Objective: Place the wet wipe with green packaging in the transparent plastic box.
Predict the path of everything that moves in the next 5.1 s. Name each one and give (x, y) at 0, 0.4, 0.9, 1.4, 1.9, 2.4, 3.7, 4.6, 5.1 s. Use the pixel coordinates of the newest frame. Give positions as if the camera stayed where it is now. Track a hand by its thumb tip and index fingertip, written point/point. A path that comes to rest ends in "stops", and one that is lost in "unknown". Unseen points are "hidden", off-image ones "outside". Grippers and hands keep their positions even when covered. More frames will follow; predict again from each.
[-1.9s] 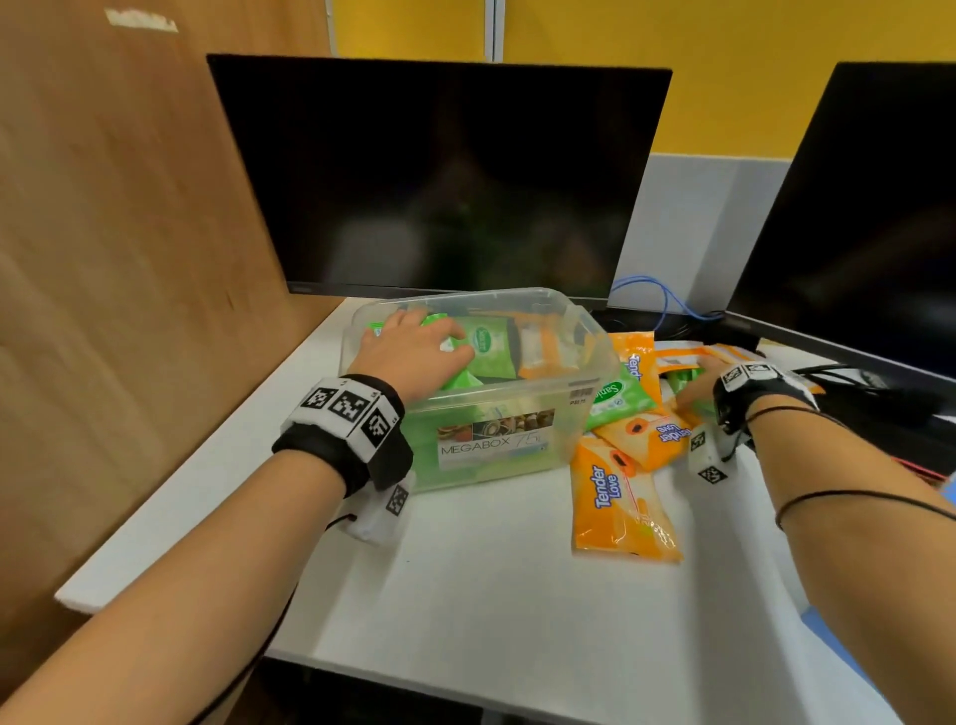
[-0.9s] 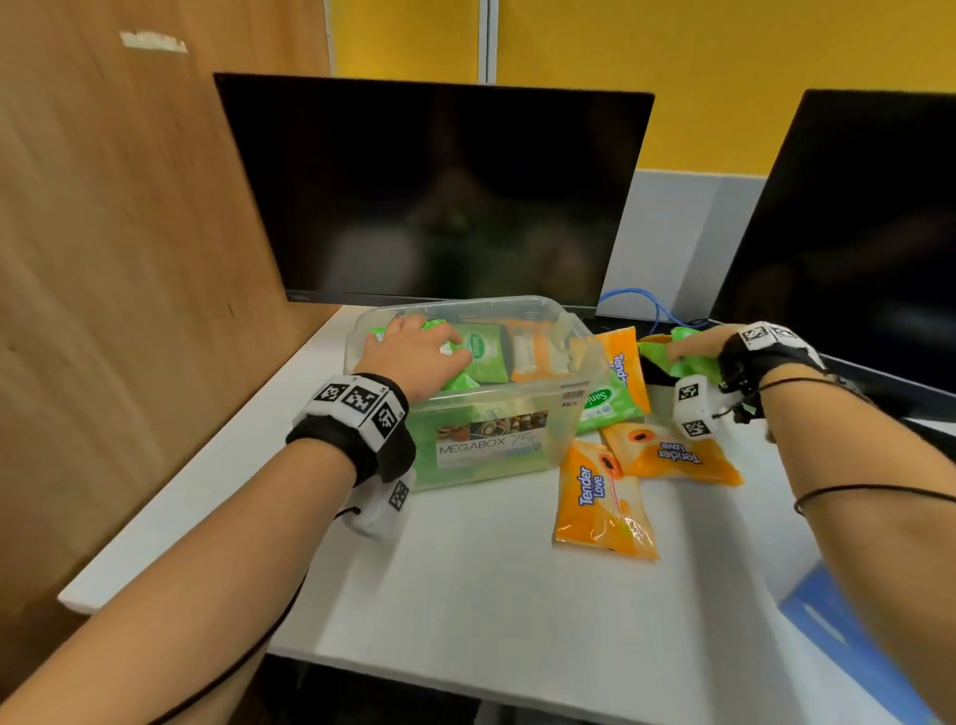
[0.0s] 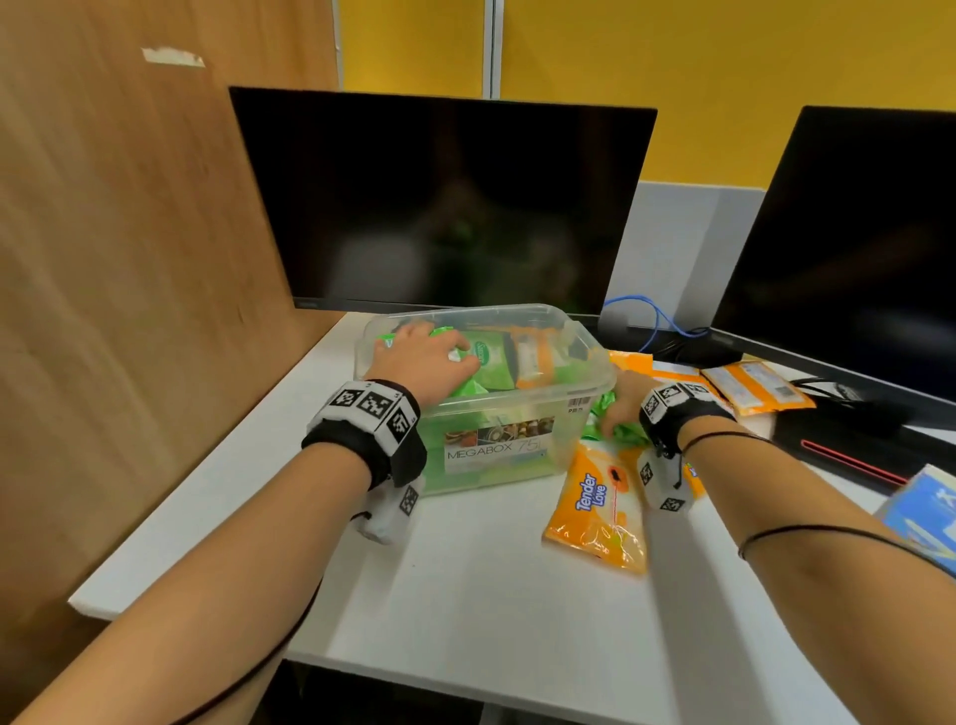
pair of green wet wipe packs: (600, 407) (617, 384) (617, 290) (529, 349) (525, 370) (550, 337) (473, 364) stops
green wet wipe pack: (609, 432) (609, 432) (609, 432) (609, 432) (609, 432) (609, 432) (609, 432) (638, 310) (502, 372)
left hand: (471, 358)/(468, 346) (471, 357)/(468, 345) (466, 348)/(461, 328) (480, 357)/(480, 342) (473, 362)/(479, 352) (474, 362)/(475, 351) (474, 361)/(475, 350) (445, 340)/(425, 321) (456, 348)/(445, 325)
right hand: (598, 436)/(592, 373) (613, 418)/(619, 354) (620, 263)/(572, 279) (503, 327)/(504, 345) (504, 361)/(530, 360) (545, 326)/(554, 331) (524, 324)/(525, 328) (628, 314)/(642, 313) (502, 384)/(519, 352)

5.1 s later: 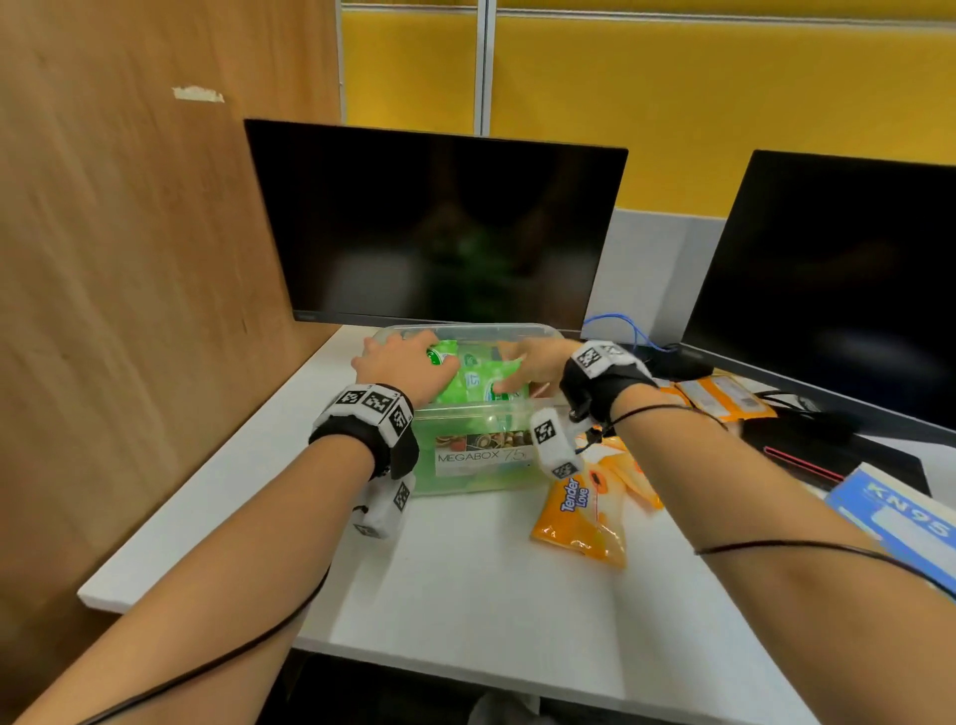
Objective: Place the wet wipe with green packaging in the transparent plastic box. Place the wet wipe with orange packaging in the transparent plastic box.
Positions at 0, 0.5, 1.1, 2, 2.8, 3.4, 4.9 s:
transparent plastic box: (472, 414) (472, 414) (534, 413) (533, 415) (540, 423) stops
green wet wipe pack: (490, 380) (568, 395) stops
green wet wipe pack: hidden hidden hidden (423, 361) (584, 310) (517, 360) (501, 365)
left hand: (448, 357)/(438, 337) (442, 354)/(411, 336) (434, 366)/(427, 371) (420, 372)/(422, 368) (551, 274)/(580, 287) (544, 378)/(540, 353) (697, 523)/(653, 486)
right hand: (491, 392)/(506, 363) (557, 365)/(558, 318) (632, 377)/(617, 333) (627, 378)/(619, 338) (566, 316)/(583, 308) (570, 388)/(589, 379) (755, 459)/(744, 464)

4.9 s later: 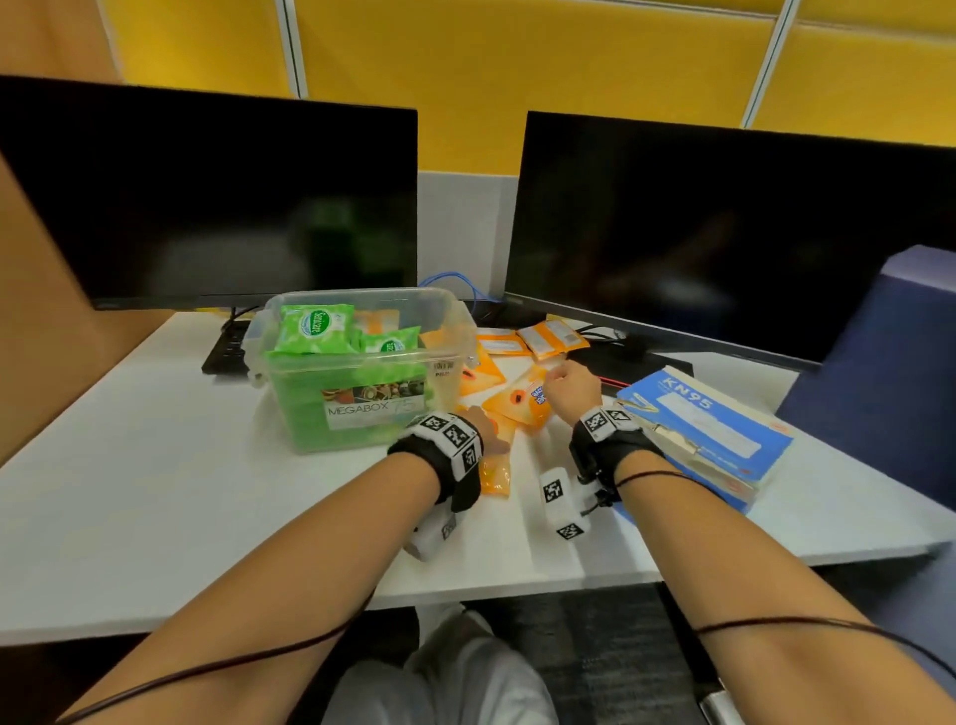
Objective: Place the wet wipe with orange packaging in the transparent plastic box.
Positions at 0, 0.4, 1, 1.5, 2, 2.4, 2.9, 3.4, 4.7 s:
orange wet wipe pack: (491, 460) (503, 457) (493, 455) (493, 458) (490, 485) (484, 317) (386, 335) (387, 343) hidden
orange wet wipe pack: (524, 401) (535, 390) (517, 393) (532, 378) (510, 441) (505, 297) (385, 321) (384, 329) (300, 353)
left hand: (507, 438)/(477, 417) (476, 443)/(454, 413) (478, 450)/(471, 461) (478, 445)/(474, 452) (516, 443)/(483, 454) (494, 310)/(464, 273) (363, 334)/(357, 310) (358, 338)/(357, 309) (451, 322)/(460, 309)
right hand: (552, 379)/(547, 385) (532, 396)/(540, 396) (502, 401)/(517, 408) (539, 387)/(537, 384) (525, 466)/(529, 471) (482, 286)/(497, 286) (389, 326)/(401, 341) (372, 331)/(389, 314) (455, 340)/(443, 352)

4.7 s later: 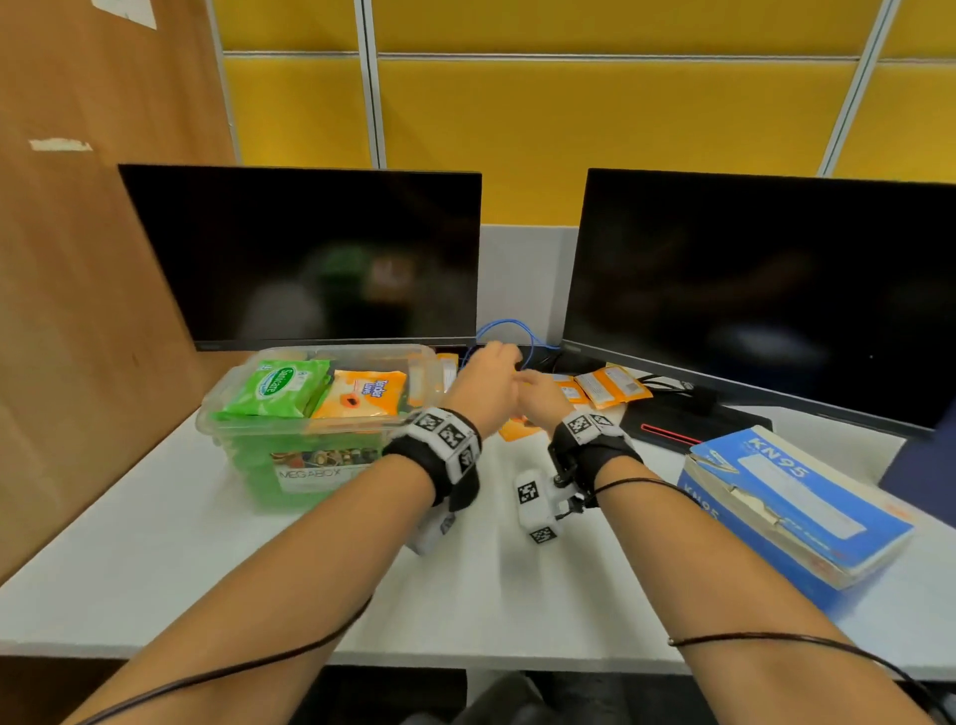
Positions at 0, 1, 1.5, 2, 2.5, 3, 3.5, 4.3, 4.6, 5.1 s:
orange wet wipe pack: (517, 426) (518, 404) (476, 378) (502, 393) (495, 403) (500, 407) (501, 408) (495, 470) (480, 460) (522, 454)
orange wet wipe pack: (569, 392) (569, 392) (537, 370) (570, 366) (519, 398) (513, 397) (513, 399) (503, 463) (488, 466) (524, 450)
orange wet wipe pack: (611, 386) (611, 386) (611, 386) (611, 386) (611, 386) (610, 384) (587, 381) (530, 388) (508, 473) (525, 458)
left hand: (506, 373)/(515, 360) (480, 387)/(465, 382) (453, 366)/(446, 370) (477, 393)/(493, 389) (494, 373)/(497, 385) (493, 390)/(473, 366) (493, 389)/(493, 377) (481, 442)/(487, 445) (493, 437)/(500, 449) (521, 451)/(489, 405)
right hand: (509, 389)/(497, 401) (531, 383)/(565, 376) (555, 380)/(551, 381) (583, 376)/(577, 371) (537, 388)/(536, 389) (581, 403)/(614, 380) (587, 407)/(599, 398) (550, 413)/(543, 412) (542, 474)/(534, 478) (532, 473)/(522, 450)

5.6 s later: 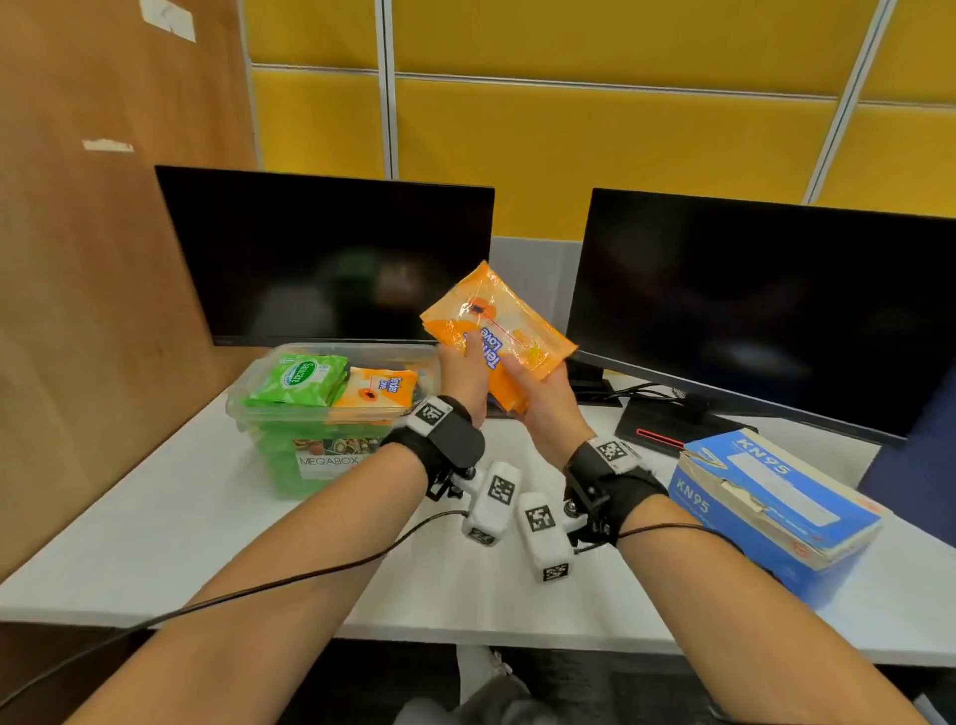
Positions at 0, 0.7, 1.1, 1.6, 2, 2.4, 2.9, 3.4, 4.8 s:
transparent plastic box: (332, 423) (332, 423) (332, 423) (332, 423) (332, 423) (332, 423) (332, 423) (332, 423) (444, 441)
blue KN95 mask box: (774, 513) (774, 513) (774, 513) (774, 513) (774, 513) (774, 513) (774, 513) (774, 513) (750, 536)
orange wet wipe pack: (493, 341) hidden hidden (444, 392) (444, 392) (444, 392) (444, 392) hidden hidden
orange wet wipe pack: (496, 336) hidden hidden (448, 391) (448, 391) (448, 391) (448, 391) hidden hidden
orange wet wipe pack: (499, 332) hidden hidden (452, 392) (452, 392) (452, 392) (452, 392) hidden hidden
orange wet wipe pack: hidden hidden hidden hidden hidden (472, 392) (490, 304) (400, 375) (503, 398)
left hand: (473, 324)/(474, 333) (325, 362)/(298, 358) (341, 365)/(302, 360) (349, 358)/(313, 356) (346, 360)/(312, 353) (343, 358)/(311, 354) (341, 360)/(313, 357) (344, 357)/(323, 356) (466, 431)/(462, 399)
right hand: (503, 358)/(512, 336) (416, 349)/(416, 348) (412, 397)/(427, 399) (465, 377)/(469, 373) (478, 406)/(476, 389) (472, 392)/(471, 397) (534, 278)/(522, 285) (376, 376)/(389, 358) (692, 447)/(709, 425)

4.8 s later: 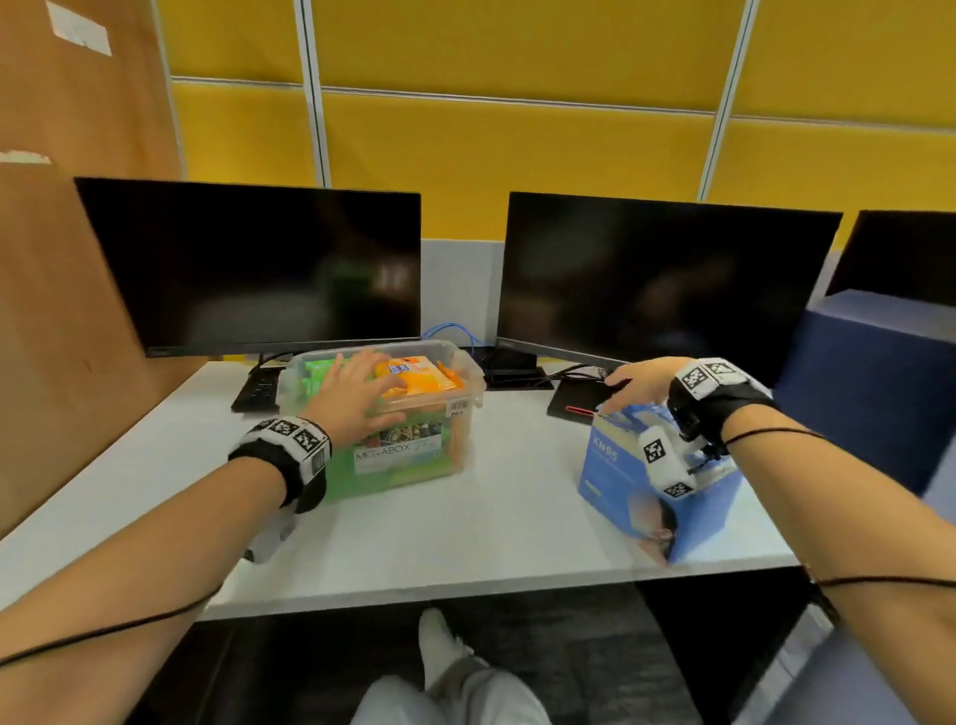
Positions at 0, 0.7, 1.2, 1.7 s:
transparent plastic box: (385, 420) (396, 419) (416, 425) (443, 426)
blue KN95 mask box: (657, 481) (582, 452) (559, 435) (538, 427)
left hand: (405, 411)/(401, 384) (446, 395)/(436, 385) (365, 400)/(363, 384) (379, 435)/(373, 417)
right hand: (600, 407)/(616, 389) (575, 413)/(606, 408) (549, 403)/(580, 413) (530, 392)/(557, 382)

